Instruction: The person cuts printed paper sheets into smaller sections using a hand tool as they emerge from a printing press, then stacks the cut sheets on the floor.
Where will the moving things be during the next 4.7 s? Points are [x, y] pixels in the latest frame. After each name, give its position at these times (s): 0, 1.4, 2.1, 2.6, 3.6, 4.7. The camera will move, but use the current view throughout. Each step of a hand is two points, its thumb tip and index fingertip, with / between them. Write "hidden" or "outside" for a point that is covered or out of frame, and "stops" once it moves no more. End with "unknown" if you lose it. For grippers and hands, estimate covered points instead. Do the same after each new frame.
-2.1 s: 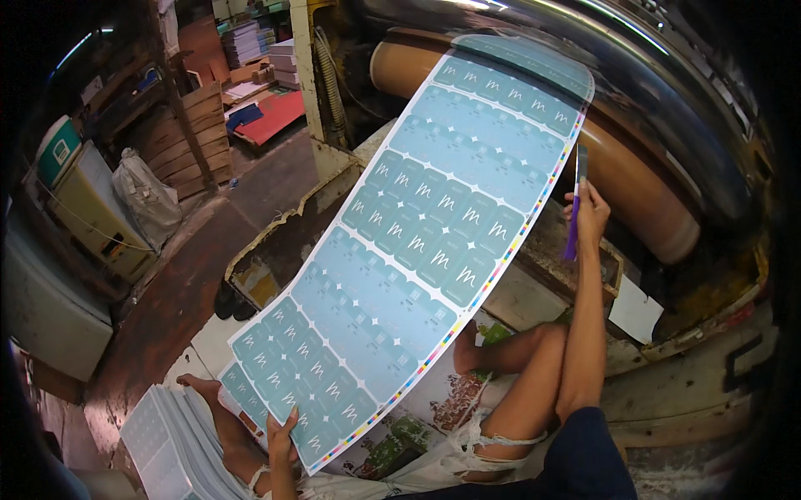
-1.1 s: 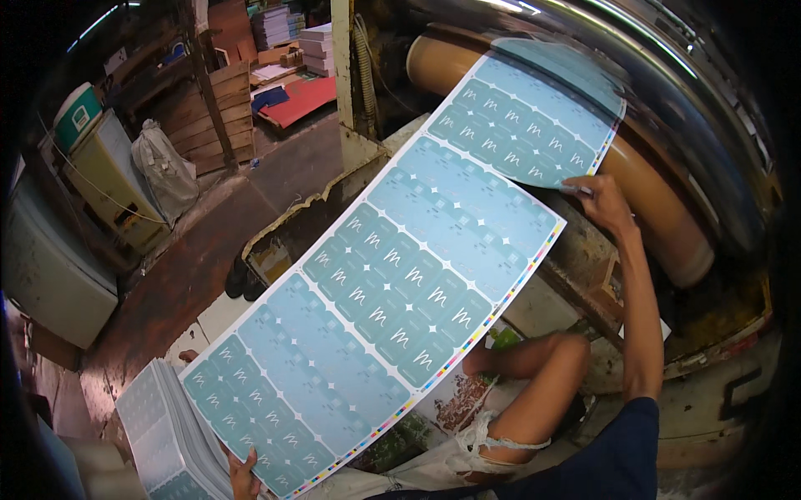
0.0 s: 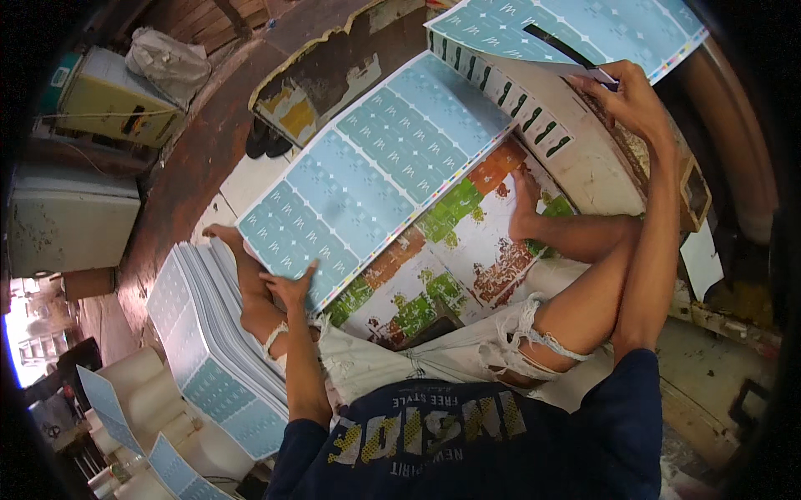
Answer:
purple-handled knife: [588, 69] [538, 139] hidden hidden [666, 66] [658, 117]
teal printed sheet: [369, 175] [302, 179] [302, 179] [302, 179] hidden hidden
teal printed sheet: [563, 31] [556, 43] outside [546, 35] [360, 176] [429, 160]
teal printed sheet: hidden hidden hidden hidden outside [684, 46]
left hand: [310, 269]/[258, 275] [433, 185]/[426, 176] [407, 215]/[388, 196] [394, 220]/[374, 198] [241, 321]/[234, 307] [393, 298]/[349, 254]
right hand: [572, 80]/[579, 82] [555, 178]/[569, 171] unknown

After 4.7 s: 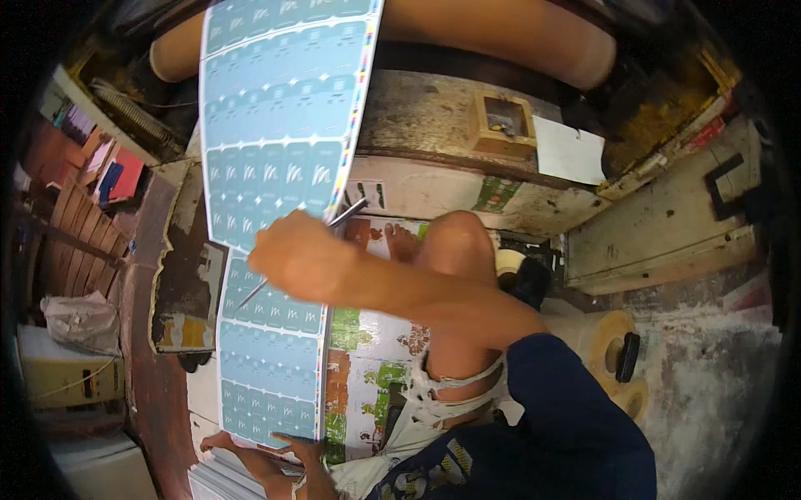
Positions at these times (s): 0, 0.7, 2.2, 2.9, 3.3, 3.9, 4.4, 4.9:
purple-handled knife: [307, 250] [282, 274] outside [374, 49] [302, 152] [292, 306] [321, 389] [427, 339]
teal printed sheet: [273, 331] [347, 363] hidden hidden hidden hidden hidden hidden
teal printed sheet: [285, 119] [325, 73] [255, 149] [259, 359] [254, 378] [253, 367] [257, 378] [211, 496]
teal printed sheet: hidden hidden hidden hidden [210, 187] [169, 254] [204, 266] [225, 245]
left hand: [326, 434]/[276, 428] [282, 294]/[279, 289] [289, 372]/[273, 365] [293, 481]/[283, 477] outside/[256, 499] [263, 463]/[254, 463] [321, 441]/[270, 452] [208, 357]/[208, 338]
right hand: [291, 266]/[288, 266] [228, 333]/[235, 320] outside [344, 188]/[332, 189] [299, 154]/[280, 147] [300, 311]/[275, 296] [338, 383]/[304, 366] [385, 357]/[382, 352]

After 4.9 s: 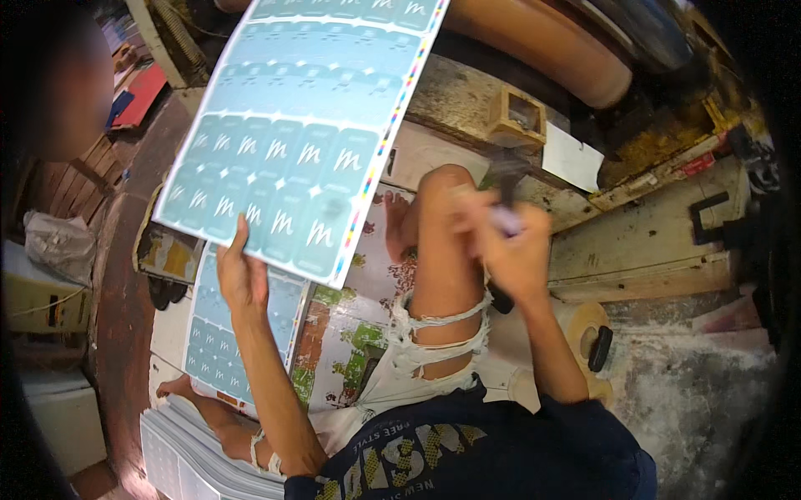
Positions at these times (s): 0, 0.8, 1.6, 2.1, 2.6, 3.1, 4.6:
purple-handled knife: [506, 206] [637, 255] [695, 162] [496, 71] [454, 41] [426, 12] [329, 270]
teal printed sheet: [307, 112] [310, 130] [284, 177] [269, 188] [241, 230] [235, 285] [236, 313]
teal printed sheet: hidden hidden hidden outside outside outside [333, 93]
left hand: [242, 217]/[243, 204] [241, 312]/[237, 303] [229, 386]/[219, 376] [218, 403]/[202, 391] [208, 436]/[191, 422] [218, 467]/[205, 454] [212, 269]/[250, 238]
right hand: [464, 218]/[460, 216] [597, 237]/[619, 222] unknown

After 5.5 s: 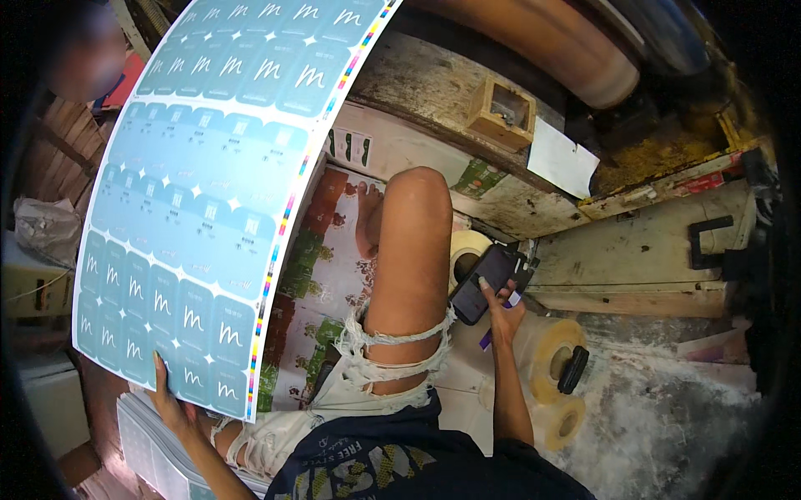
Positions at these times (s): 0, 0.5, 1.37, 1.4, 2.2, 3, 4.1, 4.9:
purple-handled knife: [511, 301] [512, 327] [558, 258] [557, 245] [427, 102] [185, 396] [419, 397] [431, 383]
teal printed sheet: [206, 175] [229, 234] [236, 263] [244, 255] [263, 282] [182, 342] hidden hidden
teal printed sheet: hidden hidden outside outside outside [99, 383] [151, 286] [157, 268]
left hand: [158, 360]/[151, 345] [188, 413]/[182, 400] [200, 440]/[191, 438] [202, 439]/[193, 437] [227, 452]/[217, 446] [167, 420]/[162, 416] [139, 403]/[133, 385] [141, 428]/[137, 415]
right hand: [487, 284]/[501, 284] [490, 310]/[505, 316] [577, 246]/[558, 228] [573, 232]/[554, 214] [443, 94]/[428, 64] [196, 400]/[171, 385] [398, 380]/[420, 380] [412, 364]/[424, 360]

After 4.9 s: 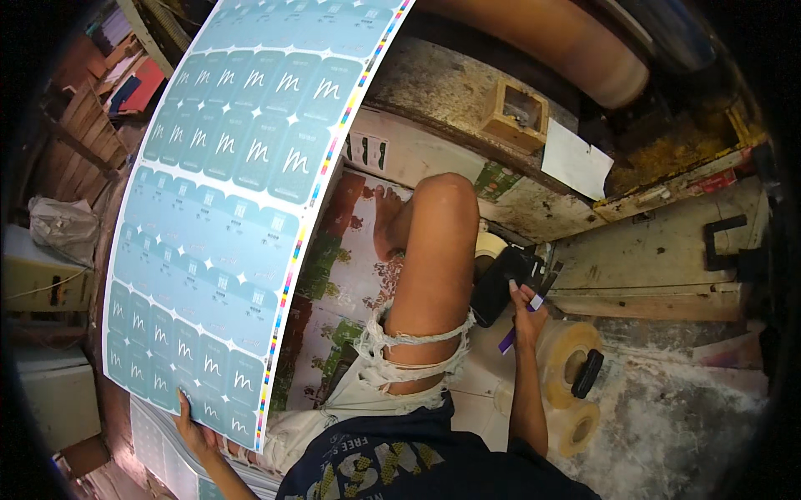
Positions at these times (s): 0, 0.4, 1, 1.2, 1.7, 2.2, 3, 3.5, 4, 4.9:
purple-handled knife: [532, 306] [546, 300] [592, 232] [592, 189] [439, 108] [459, 42] [463, 85] [394, 247] [499, 36] [466, 26]
teal printed sheet: [225, 200] [232, 219] [225, 244] [239, 256] [268, 265] [297, 252] [267, 223] [232, 262] [232, 262] hidden
teal printed sheet: hidden hidden [309, 4] outside outside outside outside [351, 32] [315, 120] [300, 196]
left hand: [180, 395]/[174, 382] [184, 409]/[179, 397] [191, 436]/[186, 426] [194, 442]/[186, 435] [233, 450]/[223, 443] [251, 441]/[239, 437] [234, 321]/[233, 322] [302, 215]/[309, 200] [283, 335]/[267, 319] [278, 397]/[267, 385]
right hand: [516, 285]/[520, 287] [528, 279]/[535, 282] [602, 206]/[591, 215] [598, 169]/[586, 164] [442, 91]/[436, 87] [470, 48]/[454, 39] [481, 92]/[445, 67] [406, 245]/[379, 223] [494, 34]/[482, 38] [491, 17]/outside

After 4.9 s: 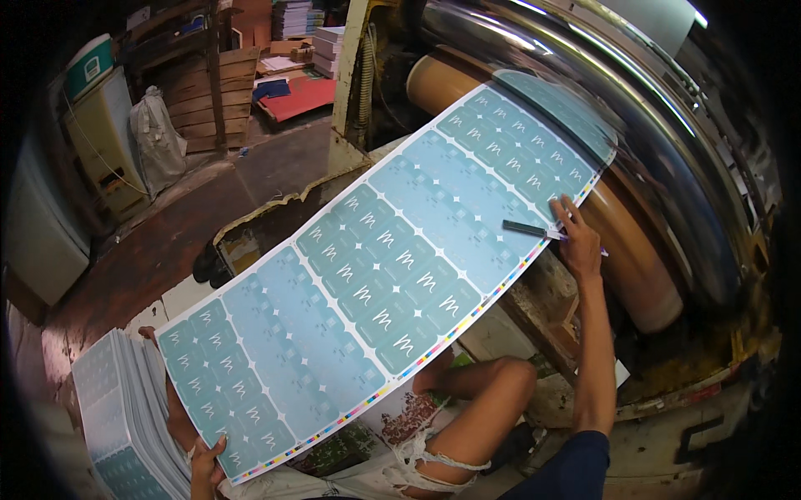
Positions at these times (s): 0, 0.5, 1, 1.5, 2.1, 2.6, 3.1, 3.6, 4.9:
purple-handled knife: [551, 234] [565, 192] [565, 225] [553, 283] [488, 363] [553, 447] [574, 435] [552, 453] [582, 440]
teal printed sheet: [350, 306] [310, 329] [304, 328] [319, 320] [377, 325] [377, 325] [377, 325] hidden hidden
teal printed sheet: [519, 147] [532, 135] [514, 149] [505, 174] [474, 219] [428, 236] [415, 237] [364, 276] [315, 317]
left hand: [226, 440]/[221, 424] [190, 439]/[181, 427] [225, 405]/[223, 400] [265, 424]/[214, 390] [402, 241]/[407, 232] [357, 281]/[341, 267] [313, 311]/[302, 295] [232, 381]/[225, 363] [179, 432]/[175, 418]
right hand: [572, 232]/[566, 203] [566, 205]/[560, 197] [577, 249]/[558, 213] [555, 295]/[538, 256] [514, 358]/[510, 338] [520, 449]/[549, 445] [561, 420]/[565, 429] [528, 447]/[548, 449] [584, 416]/[577, 427]

